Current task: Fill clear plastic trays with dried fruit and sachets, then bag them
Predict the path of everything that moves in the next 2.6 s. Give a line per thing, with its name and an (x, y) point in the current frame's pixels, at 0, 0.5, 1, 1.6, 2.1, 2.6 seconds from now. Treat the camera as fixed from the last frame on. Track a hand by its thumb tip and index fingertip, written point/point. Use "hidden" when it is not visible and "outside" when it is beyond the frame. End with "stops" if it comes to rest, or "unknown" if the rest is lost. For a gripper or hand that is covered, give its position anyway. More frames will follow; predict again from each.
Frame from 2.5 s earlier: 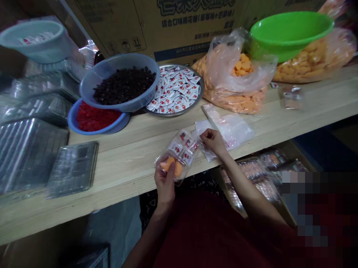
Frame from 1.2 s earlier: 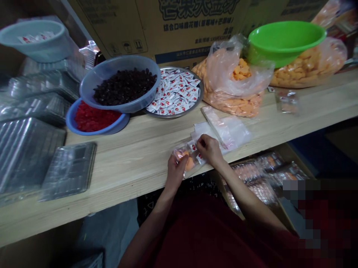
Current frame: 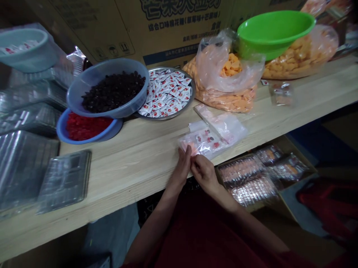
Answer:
filled clear plastic snack tray: (198, 144) (185, 150) (178, 156) (180, 167) (249, 187) outside
clear plastic packaging bag: (204, 142) (194, 147) (180, 154) (177, 165) (247, 187) outside
left hand: (190, 149)/(191, 146) (171, 151)/(173, 153) (158, 159)/(160, 164) (168, 165)/(160, 144) (234, 182)/(239, 181) (241, 182)/(240, 176)
right hand: (193, 163)/(192, 169) (218, 138)/(214, 135) (173, 177)/(167, 156) (189, 156)/(183, 157) (256, 195)/(246, 177) outside

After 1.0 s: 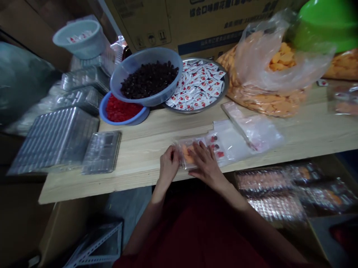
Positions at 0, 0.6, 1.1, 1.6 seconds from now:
filled clear plastic snack tray: (199, 151) (206, 163) (284, 203) outside
clear plastic packaging bag: (201, 150) (203, 160) (281, 202) outside
left hand: (179, 151)/(179, 156) (193, 159)/(187, 136) (264, 193)/(270, 193) (269, 194)/(267, 188)
right hand: (189, 170)/(189, 149) (219, 154)/(213, 154) (294, 214)/(283, 192) outside

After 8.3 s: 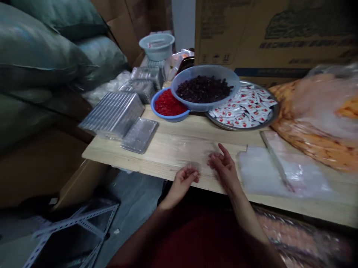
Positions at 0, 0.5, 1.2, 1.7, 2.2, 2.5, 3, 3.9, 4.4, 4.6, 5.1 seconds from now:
clear plastic compartment tray: (196, 156) (207, 167) (207, 159) stops
dark dried fruit piece: hidden hidden hidden (194, 103) (225, 155) stops
left hand: (196, 174)/(196, 174) (172, 111)/(172, 110) (193, 98)/(194, 96) (208, 102)/(207, 101) (213, 133)/(217, 130) (174, 102)/(170, 103) (190, 86)/(192, 87) (223, 163)/(225, 164) (172, 103)/(172, 99) (170, 109)/(169, 107) (172, 110)/(174, 107)
right hand: (212, 157)/(218, 146) (225, 173)/(233, 159) (213, 174)/(209, 166) (220, 178)/(216, 170) (220, 178)/(216, 171) (219, 179)/(216, 172) (218, 178)/(215, 171) (224, 180)/(221, 174) (231, 175)/(229, 168) stops

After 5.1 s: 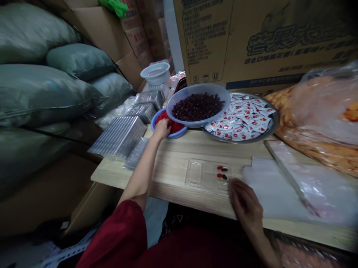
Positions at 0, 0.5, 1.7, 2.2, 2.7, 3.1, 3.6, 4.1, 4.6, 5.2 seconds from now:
red dried fruit piece: hidden (164, 121) (225, 187) stops
white and red sachet: hidden hidden hidden hidden hidden hidden hidden (251, 126) (256, 124) (209, 182)
left hand: (170, 128)/(172, 124) (166, 119)/(163, 120) (227, 188)/(230, 185) (227, 144)/(230, 143) (232, 122)/(230, 124) (211, 159)/(215, 158) (211, 157)/(218, 154) (207, 165)/(212, 161) (211, 167)/(210, 166) (208, 176)/(210, 176)
right hand: (233, 192)/(231, 186) (234, 192)/(232, 187) (239, 191)/(235, 185) (235, 189)/(231, 181) (253, 138)/(251, 134) (237, 134)/(237, 128) (245, 132)/(240, 129) (250, 127)/(251, 128) (254, 125)/(257, 126) (217, 175)/(211, 172)

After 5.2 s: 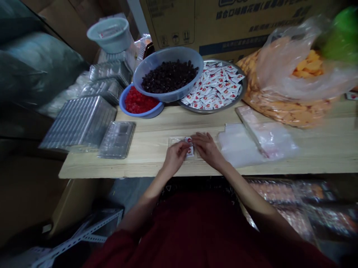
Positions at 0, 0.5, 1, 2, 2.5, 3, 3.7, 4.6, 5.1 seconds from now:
orange mango-shaped piece: hidden hidden hidden (301, 68) (222, 123) (180, 141) hidden (176, 144) (178, 142)
orange mango-shaped piece: hidden hidden hidden hidden (230, 131) (201, 144) (185, 149) (178, 151) (177, 151)
left hand: (189, 147)/(190, 146) (179, 144)/(183, 140) (181, 146)/(184, 142) (176, 144)/(178, 141) (206, 135)/(202, 124) (174, 142)/(175, 137) (180, 144)/(181, 139) (169, 149)/(174, 142) (159, 139)/(160, 134)
right hand: (196, 144)/(191, 142) (329, 59)/(320, 53) unknown

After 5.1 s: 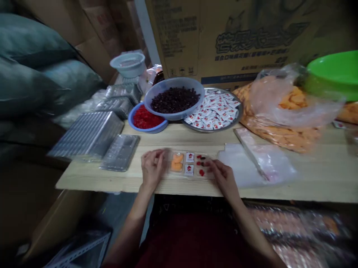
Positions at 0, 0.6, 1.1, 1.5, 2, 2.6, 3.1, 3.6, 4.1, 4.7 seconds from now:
clear plastic compartment tray: (189, 164) (189, 164) (189, 164) (189, 164) (189, 164) (189, 160) (185, 185) (185, 196) (184, 179) (181, 178)
clear plastic tray lid: (121, 152) (121, 152) (120, 151) (165, 162) (188, 166) (188, 161) (185, 186) (185, 197) (185, 179) (181, 178)
red dried fruit piece: (199, 157) (199, 157) (199, 157) (199, 157) (199, 156) (198, 155) (194, 174) (193, 179) (190, 162) (186, 161)
dark dried fruit piece: (204, 158) (204, 158) (204, 158) (204, 158) hidden hidden hidden hidden (194, 161) (190, 160)
red dried fruit piece: (199, 164) (199, 164) (199, 164) (199, 164) (198, 163) (197, 162) (195, 182) (196, 189) (194, 168) (190, 167)
dark dried fruit piece: (202, 165) (202, 165) (202, 165) (202, 165) (202, 164) (202, 162) (200, 164) (199, 165) (197, 167) (193, 165)
red dried fruit piece: (201, 173) (201, 173) (201, 173) (201, 173) (201, 171) (200, 170) (200, 191) (203, 196) (202, 174) (198, 172)
white and red sachet: (190, 157) (190, 157) (190, 157) (190, 157) (190, 156) (189, 154) (185, 177) (184, 186) (183, 170) (178, 169)
white and red sachet: (189, 169) (189, 169) (189, 169) (189, 169) (189, 168) (188, 166) (187, 193) (191, 202) (191, 182) (187, 181)
orange mango-shaped piece: (178, 159) (178, 159) (178, 159) (178, 159) (178, 157) (178, 155) (171, 181) (171, 193) (171, 179) (168, 179)
orange mango-shaped piece: (177, 167) (177, 167) (177, 167) (177, 166) (177, 164) (177, 163) (173, 192) (174, 208) (177, 191) (174, 190)
left hand: (160, 155)/(162, 150) (129, 154)/(128, 157) (125, 153)/(125, 153) (141, 171)/(145, 173) (172, 161)/(167, 152) (172, 152)/(174, 146) (170, 188)/(163, 175) (178, 200)/(178, 194) (179, 182)/(179, 175) (176, 181)/(176, 173)
right hand: (208, 163)/(203, 168) (202, 177)/(200, 177) (202, 176)/(200, 177) (174, 165)/(169, 163) (202, 165)/(209, 152) (205, 158)/(203, 151) (203, 177)/(195, 167) (202, 179)/(194, 173) (226, 171)/(224, 172) (223, 172)/(225, 169)

